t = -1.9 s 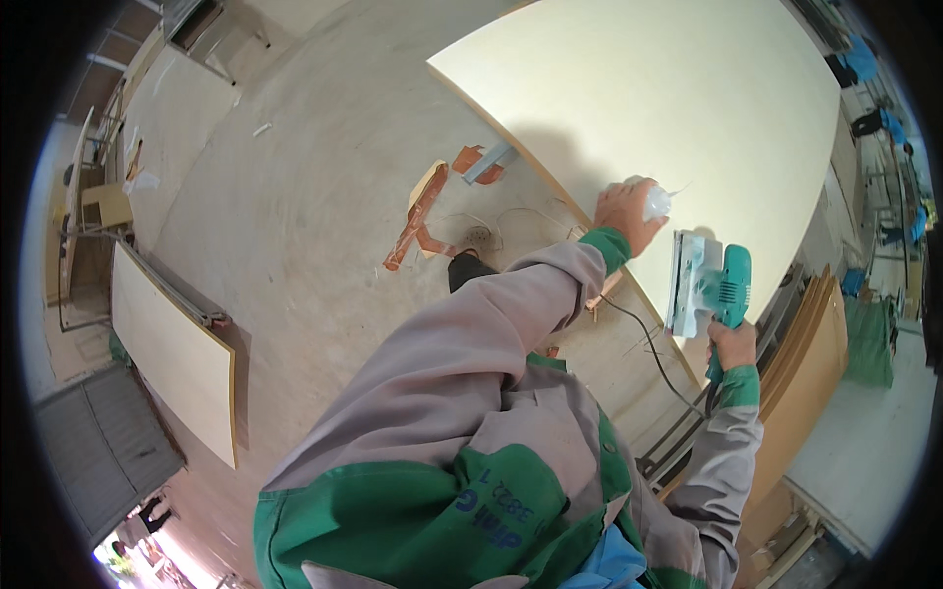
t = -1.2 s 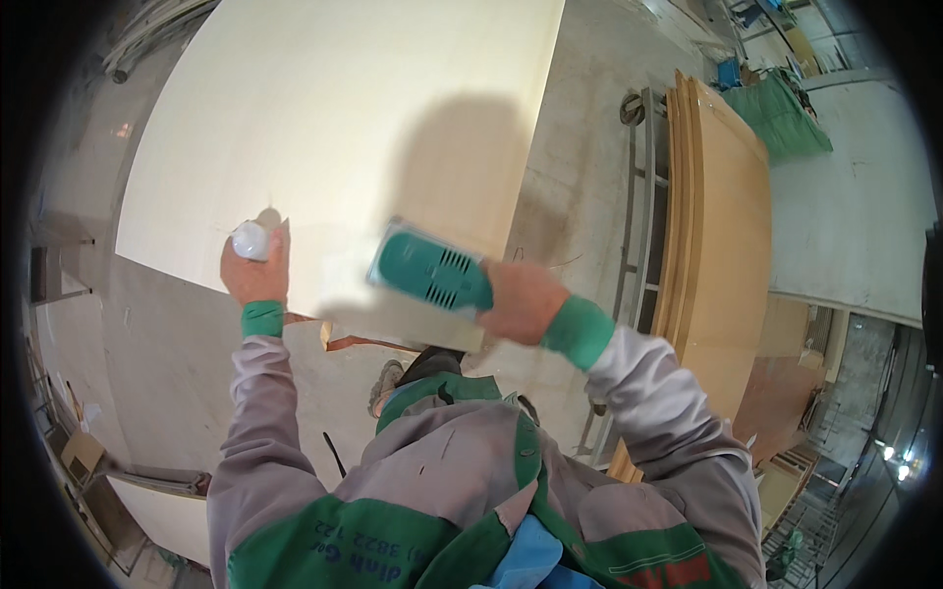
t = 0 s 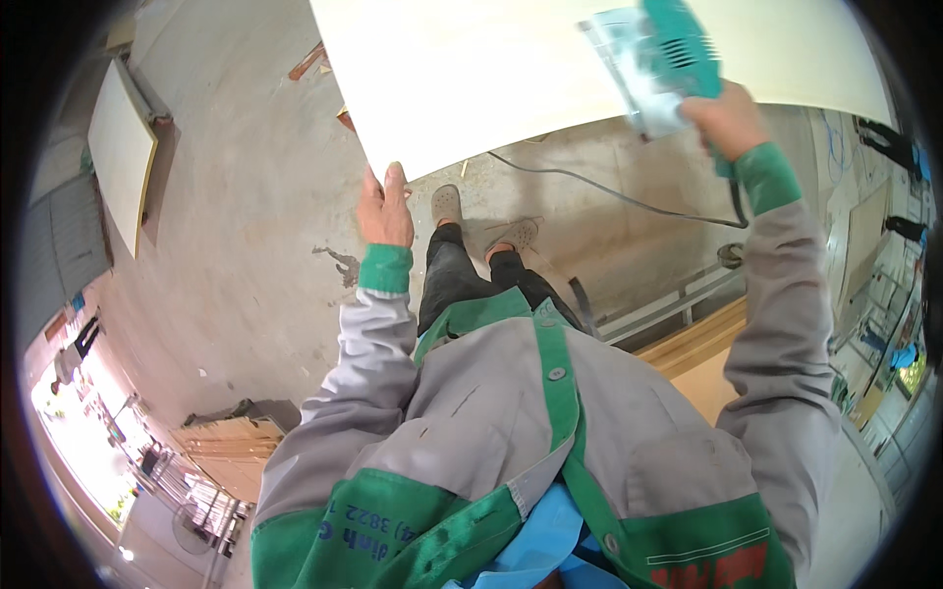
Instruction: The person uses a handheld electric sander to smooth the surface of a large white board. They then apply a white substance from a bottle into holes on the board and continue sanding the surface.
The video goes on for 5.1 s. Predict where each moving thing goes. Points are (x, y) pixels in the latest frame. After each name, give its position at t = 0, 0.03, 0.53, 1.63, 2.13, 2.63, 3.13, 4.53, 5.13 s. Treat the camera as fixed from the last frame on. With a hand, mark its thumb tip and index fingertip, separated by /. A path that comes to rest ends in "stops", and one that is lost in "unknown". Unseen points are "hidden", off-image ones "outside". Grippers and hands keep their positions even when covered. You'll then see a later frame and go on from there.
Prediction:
teal electric sander: (660, 62) (678, 59) (609, 70) (486, 143) (725, 60) (425, 155) (714, 115) (840, 91) (881, 122)
small white glue bottle: hidden hidden hidden outside outside outside outside outside (786, 19)
left hand: (400, 156)/(377, 141) (400, 166)/(385, 151) (392, 172)/(391, 157) (480, 73)/(465, 84) (408, 83)/(372, 67) (306, 69)/(288, 68) outside outside (751, 13)/outside
right hand: (680, 108)/(681, 116) (696, 101)/(698, 111) (640, 114)/(643, 119) (505, 202)/(518, 188) (722, 89)/(724, 108) (478, 212)/(482, 192) (715, 163)/(721, 157) (851, 124)/(846, 124) (878, 125)/(876, 130)

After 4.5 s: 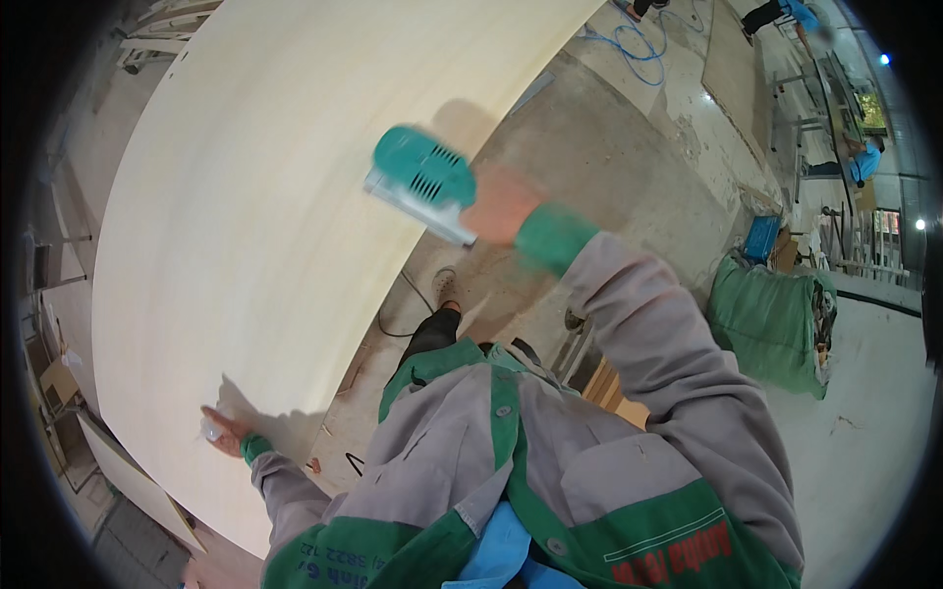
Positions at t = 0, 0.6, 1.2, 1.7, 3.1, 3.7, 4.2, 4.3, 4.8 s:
teal electric sander: (421, 180) (597, 13) (467, 224) (602, 29) outside outside (610, 14) (599, 68) (486, 146)
small white glue bottle: (212, 428) (258, 285) (255, 296) (304, 174) outside outside (582, 185) (601, 275) (675, 266)
left hand: (206, 402)/(211, 413) (272, 274)/(253, 293) (260, 285)/(248, 301) (300, 186)/(283, 217) outside outside (585, 171)/(570, 192) (597, 254)/(591, 278) (662, 254)/(664, 269)
right hand: (477, 210)/(481, 205) (599, 30)/(604, 40) (532, 223)/(521, 203) (628, 60)/(626, 52) outside outside (648, 37)/(635, 26) (637, 63)/(613, 54) (492, 144)/(494, 140)

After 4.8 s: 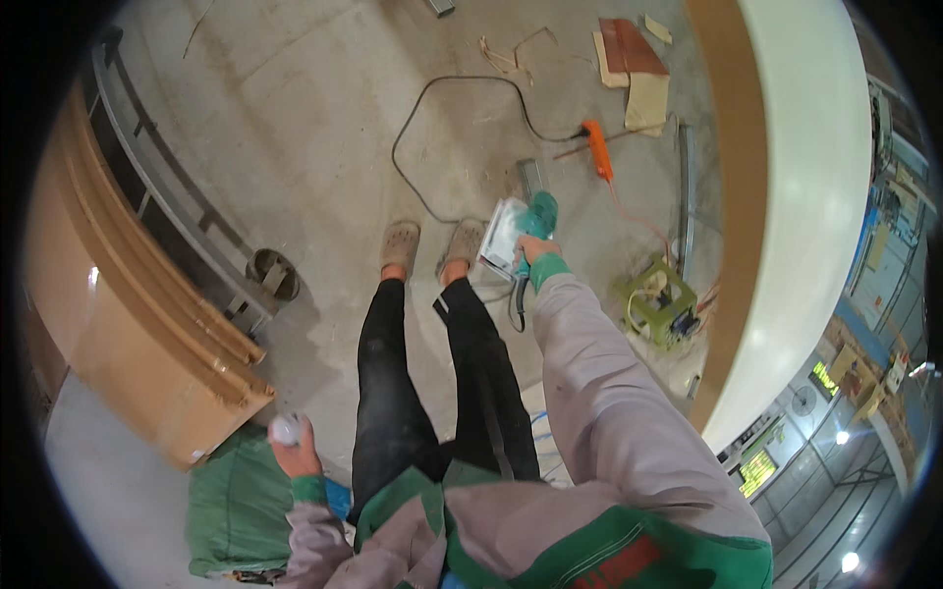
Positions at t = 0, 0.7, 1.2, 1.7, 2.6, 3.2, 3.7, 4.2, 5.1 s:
teal electric sander: (523, 231) (541, 72) stops
small white glue bottle: (286, 430) (347, 382) (485, 425) (512, 513) (682, 474) (838, 431) (868, 395) hidden hidden
left hand: (303, 419)/(283, 415) (364, 381)/(341, 370) (473, 452)/(495, 409) (605, 440)/(671, 425) (637, 412)/(633, 391) (683, 399)/(658, 385) (651, 436)/(629, 423) (598, 479)/(587, 462) (640, 476)/(628, 455)
right hand: (516, 238)/(517, 243) (542, 186)/(553, 179) (473, 448)/(489, 395) (518, 513)/(516, 506) (683, 474)/(683, 470) (841, 430)/(840, 431) (870, 397)/(868, 396) (705, 399)/(707, 395) (572, 434)/(570, 431)

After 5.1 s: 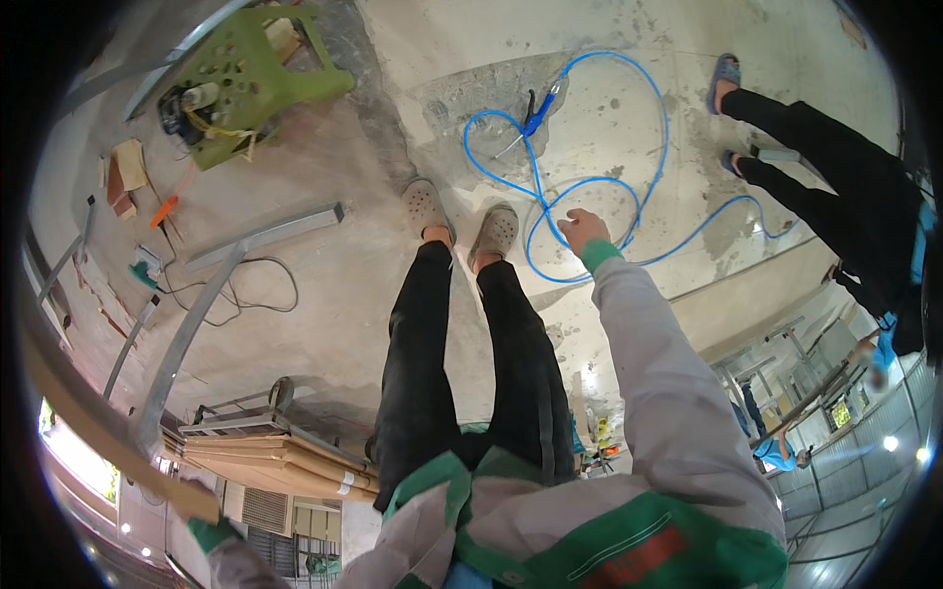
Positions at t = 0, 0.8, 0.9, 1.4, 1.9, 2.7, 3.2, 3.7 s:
blue air blow gun with hose: (539, 113) (524, 142) (528, 147) (459, 244) outside hidden hidden hidden
left hand: (176, 470)/(179, 450) (178, 515)/(182, 499) (183, 508)/(184, 493) (196, 462)/(196, 427) (255, 563)/(293, 565) (63, 342)/(40, 323) unknown
right hand: (556, 222)/(570, 211) (538, 159)/(543, 146) (540, 167)/(547, 156) (465, 258)/(426, 211) outside/(356, 569) unknown

